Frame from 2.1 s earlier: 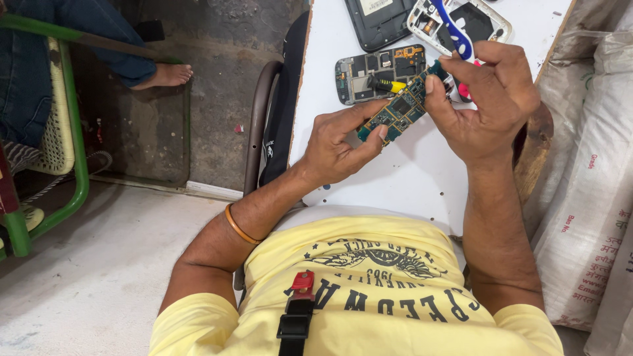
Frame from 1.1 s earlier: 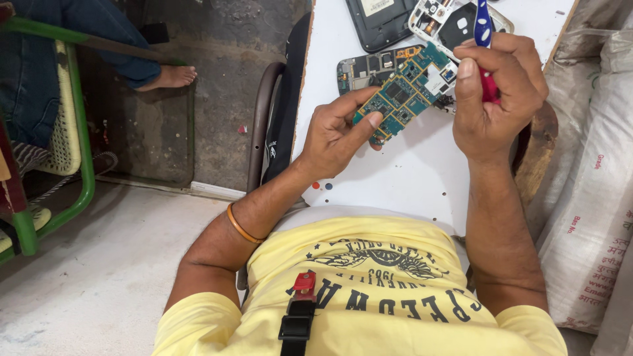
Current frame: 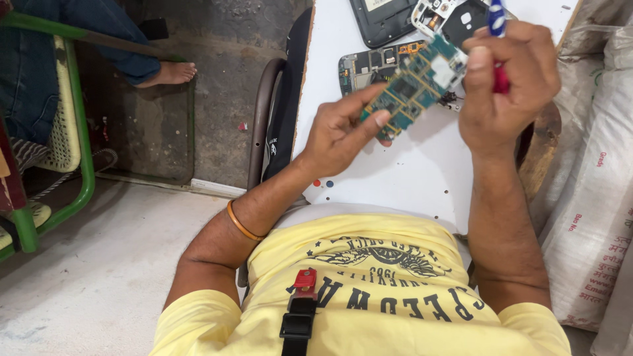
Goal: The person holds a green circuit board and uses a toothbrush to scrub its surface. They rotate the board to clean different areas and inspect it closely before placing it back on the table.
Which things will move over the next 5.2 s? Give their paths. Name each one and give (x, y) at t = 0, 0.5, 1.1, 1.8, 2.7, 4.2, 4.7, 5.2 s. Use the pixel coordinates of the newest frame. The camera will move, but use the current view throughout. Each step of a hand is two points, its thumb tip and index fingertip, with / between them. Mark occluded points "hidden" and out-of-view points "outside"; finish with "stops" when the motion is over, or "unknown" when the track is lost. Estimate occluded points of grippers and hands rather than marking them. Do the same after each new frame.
green circuit board: (415, 85) (388, 47) (393, 52) (396, 54) (416, 68) (406, 107) (389, 104) (390, 114)
blue and pink toothbrush: (497, 26) (427, 48) (434, 46) (448, 43) (472, 24) (416, 66) (421, 48) (419, 57)
left hand: (383, 118)/(393, 84) (359, 95)/(370, 55) (365, 100)/(373, 59) (367, 101)/(376, 62) (376, 109)/(378, 57) (393, 137)/(389, 88) (367, 133)/(378, 80) (363, 138)/(381, 87)
right hand: (474, 53)/(474, 43) (417, 76)/(421, 71) (414, 75)/(421, 65) (422, 72)/(429, 62) (464, 52)/(459, 60) (427, 97)/(429, 89) (392, 136)/(411, 68) (389, 141)/(411, 85)

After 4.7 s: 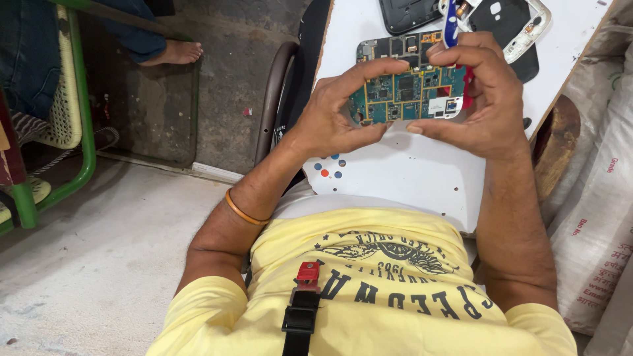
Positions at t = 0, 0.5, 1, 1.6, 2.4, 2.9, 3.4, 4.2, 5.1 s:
green circuit board: (409, 95) (410, 105) (405, 102) (404, 104) (406, 103) (397, 75) (403, 75) (408, 88) (415, 53)
blue and pink toothbrush: (450, 36) (445, 46) (442, 44) (436, 49) (442, 45) (459, 39) (460, 41) (458, 63) (454, 47)
left hand: (383, 125)/(400, 69) (378, 130)/(403, 76) (388, 132)/(405, 73) (386, 129)/(405, 77) (386, 130)/(406, 74) (392, 120)/(386, 52) (399, 130)/(390, 52) (401, 132)/(396, 63) (378, 91)/(379, 43)
right hand: (410, 129)/(437, 58) (405, 134)/(434, 76) (403, 133)/(431, 71) (403, 135)/(426, 75) (404, 134)/(427, 70) (418, 107)/(443, 59) (431, 102)/(447, 70) (422, 120)/(440, 88) (442, 77)/(441, 74)

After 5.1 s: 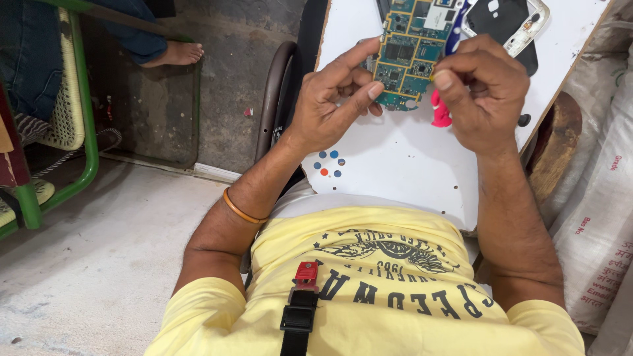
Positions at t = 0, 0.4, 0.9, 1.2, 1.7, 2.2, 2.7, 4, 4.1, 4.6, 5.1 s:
green circuit board: (412, 51) (415, 50) (416, 47) (416, 47) (416, 47) (416, 47) (416, 48) (516, 102) (499, 115) (439, 133) (441, 130)
blue and pink toothbrush: (452, 44) (449, 45) (451, 44) (453, 43) (452, 43) (452, 44) (452, 44) (555, 104) (539, 117) (478, 125) (480, 123)
left hand: (376, 90)/(376, 42) (380, 97)/(376, 39) (372, 89)/(378, 40) (373, 89)/(378, 41) (372, 89)/(377, 42) (373, 90)/(377, 43) (373, 90)/(378, 44) (337, 121)/(325, 85) (345, 113)/(338, 80) (377, 114)/(378, 82) (383, 120)/(382, 85)
right hand: (440, 75)/(439, 72) (432, 76)/(438, 74) (437, 74)/(440, 73) (436, 75)/(441, 75) (438, 75)/(441, 75) (437, 75)/(441, 77) (437, 75)/(441, 75) (531, 140)/(527, 133) (515, 149)/(515, 140) (460, 156)/(466, 150) (464, 154)/(467, 148)

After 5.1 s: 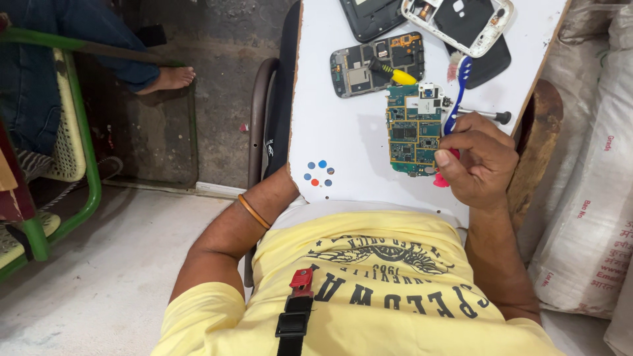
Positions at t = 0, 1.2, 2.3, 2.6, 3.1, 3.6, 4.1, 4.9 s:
green circuit board: (415, 131) (390, 103) (382, 73) (376, 66) (377, 62) (382, 63) (398, 79) (411, 92)
blue and pink toothbrush: (451, 121) (430, 95) (436, 91) (435, 90) (422, 110) (402, 112) (422, 87) (427, 92)
left hand: (362, 126)/(359, 93) (374, 123)/(377, 100) (357, 100)/(366, 78) (357, 101)/(357, 71) (359, 103)/(359, 70) (362, 106)/(362, 68) (372, 117)/(374, 79) (378, 124)/(384, 90)
right hand: (438, 152)/(441, 146) (418, 127)/(420, 125) (415, 120)/(418, 110) (416, 118)/(417, 109) (428, 123)/(440, 99) (421, 125)/(419, 106) (437, 105)/(428, 93) (447, 101)/(436, 89)

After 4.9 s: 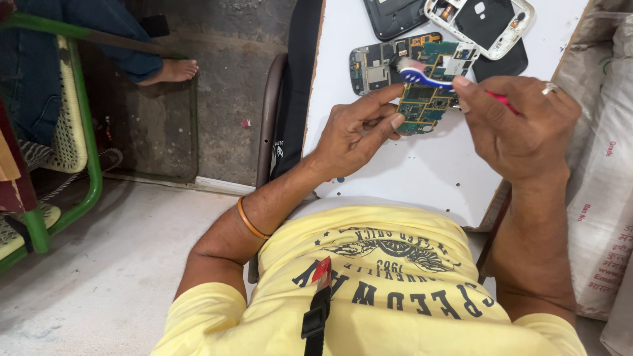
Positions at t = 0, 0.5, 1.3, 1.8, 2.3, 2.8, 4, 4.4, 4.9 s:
green circuit board: (432, 87) (418, 66) (420, 60) (411, 53) (410, 55) (421, 65) (423, 69) (426, 73) (422, 64)
blue and pink toothbrush: (451, 87) (449, 99) (433, 100) (420, 119) (461, 126) (475, 119) (472, 95) (441, 103) (434, 95)
left hand: (396, 119)/(404, 84) (387, 108)/(388, 66) (390, 114)/(388, 61) (385, 109)/(379, 58) (384, 109)/(380, 57) (387, 115)/(389, 63) (387, 119)/(391, 69) (387, 123)/(392, 70) (388, 119)/(389, 65)
right hand: (470, 98)/(462, 85) (459, 118)/(458, 99) (442, 114)/(443, 95) (427, 130)/(426, 108) (462, 136)/(465, 116) (478, 128)/(482, 111) (473, 108)/(483, 85) (447, 118)/(452, 97) (438, 109)/(444, 87)

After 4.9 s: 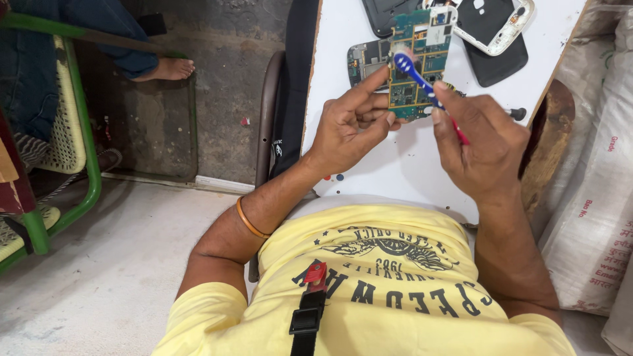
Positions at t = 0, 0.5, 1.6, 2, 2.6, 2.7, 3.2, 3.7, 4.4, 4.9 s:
green circuit board: (419, 63) (412, 58) (423, 72) (420, 65) (416, 65) (417, 63) (418, 64) (421, 72) (429, 82) (430, 84)
blue and pink toothbrush: (431, 95) (420, 132) (428, 117) (427, 120) (437, 130) (438, 127) (443, 108) (438, 102) (459, 98) (474, 90)
left hand: (386, 118)/(386, 65) (383, 110)/(379, 60) (384, 118)/(389, 70) (383, 115)/(386, 64) (384, 114)/(386, 63) (386, 114)/(387, 62) (384, 117)/(385, 63) (387, 122)/(393, 71) (388, 128)/(398, 80) (389, 129)/(401, 81)
right hand: (436, 108)/(441, 87) (428, 144)/(427, 123) (440, 131)/(432, 113) (437, 135)/(430, 118) (441, 143)/(440, 123) (442, 141)/(441, 120) (444, 119)/(454, 102) (447, 108)/(440, 102) (473, 107)/(476, 108) (490, 97)/(497, 105)

